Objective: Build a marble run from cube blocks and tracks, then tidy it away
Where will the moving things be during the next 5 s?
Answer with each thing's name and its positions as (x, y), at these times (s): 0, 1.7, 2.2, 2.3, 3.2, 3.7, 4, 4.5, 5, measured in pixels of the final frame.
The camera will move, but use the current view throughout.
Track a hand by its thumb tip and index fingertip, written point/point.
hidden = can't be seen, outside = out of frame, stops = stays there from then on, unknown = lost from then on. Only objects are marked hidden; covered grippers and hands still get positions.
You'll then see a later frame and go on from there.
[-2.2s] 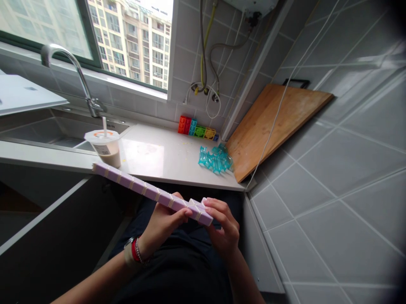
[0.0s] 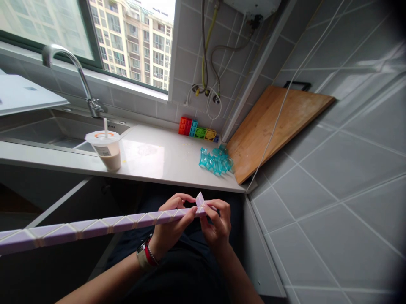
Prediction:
purple snake twist puzzle: (105, 226) (109, 199) (123, 214) (120, 216) (109, 215) (107, 216) (106, 211) (109, 205) (111, 220)
left hand: (196, 209)/(193, 210) (182, 228)/(183, 203) (192, 211)/(193, 204) (194, 209)/(194, 207) (189, 203)/(189, 203) (189, 203)/(187, 202) (184, 198)/(185, 201) (189, 203)/(186, 203) (190, 207)/(185, 198)

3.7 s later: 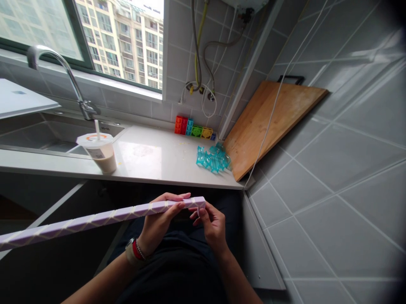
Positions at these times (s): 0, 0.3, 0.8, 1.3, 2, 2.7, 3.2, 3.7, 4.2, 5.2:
purple snake twist puzzle: (101, 220) (100, 215) (103, 209) (106, 224) (99, 213) (166, 183) (152, 160) (149, 148) (148, 144) (143, 155)
left hand: (184, 202)/(183, 201) (180, 198)/(181, 201) (185, 203)/(183, 203) (186, 206)/(181, 198) (189, 209)/(180, 209) (195, 227)/(195, 208) (161, 164)/(159, 162) (152, 155)/(151, 152) (147, 152)/(143, 149) (190, 138)/(191, 135)
right hand: (201, 208)/(192, 205) (194, 216)/(193, 206) (201, 207)/(195, 212) (196, 208)/(189, 210) (198, 213)/(196, 210) (193, 238)/(191, 231) (186, 169)/(190, 174) (190, 167)/(191, 173) (190, 168)/(192, 174) (198, 131)/(199, 134)

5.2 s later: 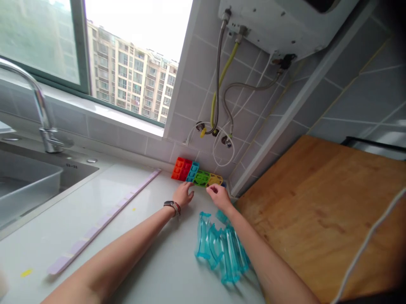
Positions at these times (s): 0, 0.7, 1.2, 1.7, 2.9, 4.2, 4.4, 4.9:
green cube block: (201, 177) (201, 177) (201, 177) (201, 177) (201, 179) (196, 196) (187, 201) (175, 218)
left hand: (193, 191)/(195, 186) (197, 194)/(201, 185) (198, 195)/(201, 185) (198, 194)/(200, 186) (196, 194)/(199, 188) (194, 180)/(198, 185) (189, 202)/(191, 193) (171, 223)/(179, 211)
right hand: (207, 188)/(208, 192) (205, 180)/(201, 172) (216, 182)/(213, 175) (216, 183)/(212, 176) (200, 176)/(200, 172) (195, 195)/(197, 193) (185, 206)/(186, 200) (200, 220)/(212, 216)

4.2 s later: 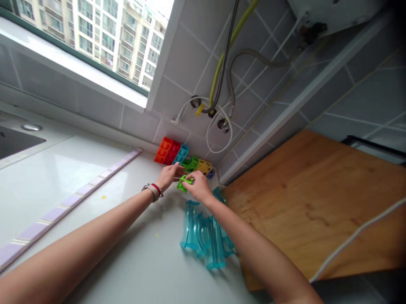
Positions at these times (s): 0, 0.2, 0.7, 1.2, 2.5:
green cube block: (185, 183) (174, 189) (159, 209) (155, 210) (145, 213)
translucent teal track piece: (190, 225) (190, 225) (190, 225) (190, 225) (177, 215)
left hand: (183, 165)/(187, 171) (178, 192)/(180, 181) (153, 214)/(164, 200) (156, 220)/(164, 195) (159, 202)/(163, 191)
right hand: (183, 182)/(186, 180) (171, 194)/(173, 188) (188, 210)/(200, 205) (184, 213)/(193, 201) (172, 212)/(172, 192)

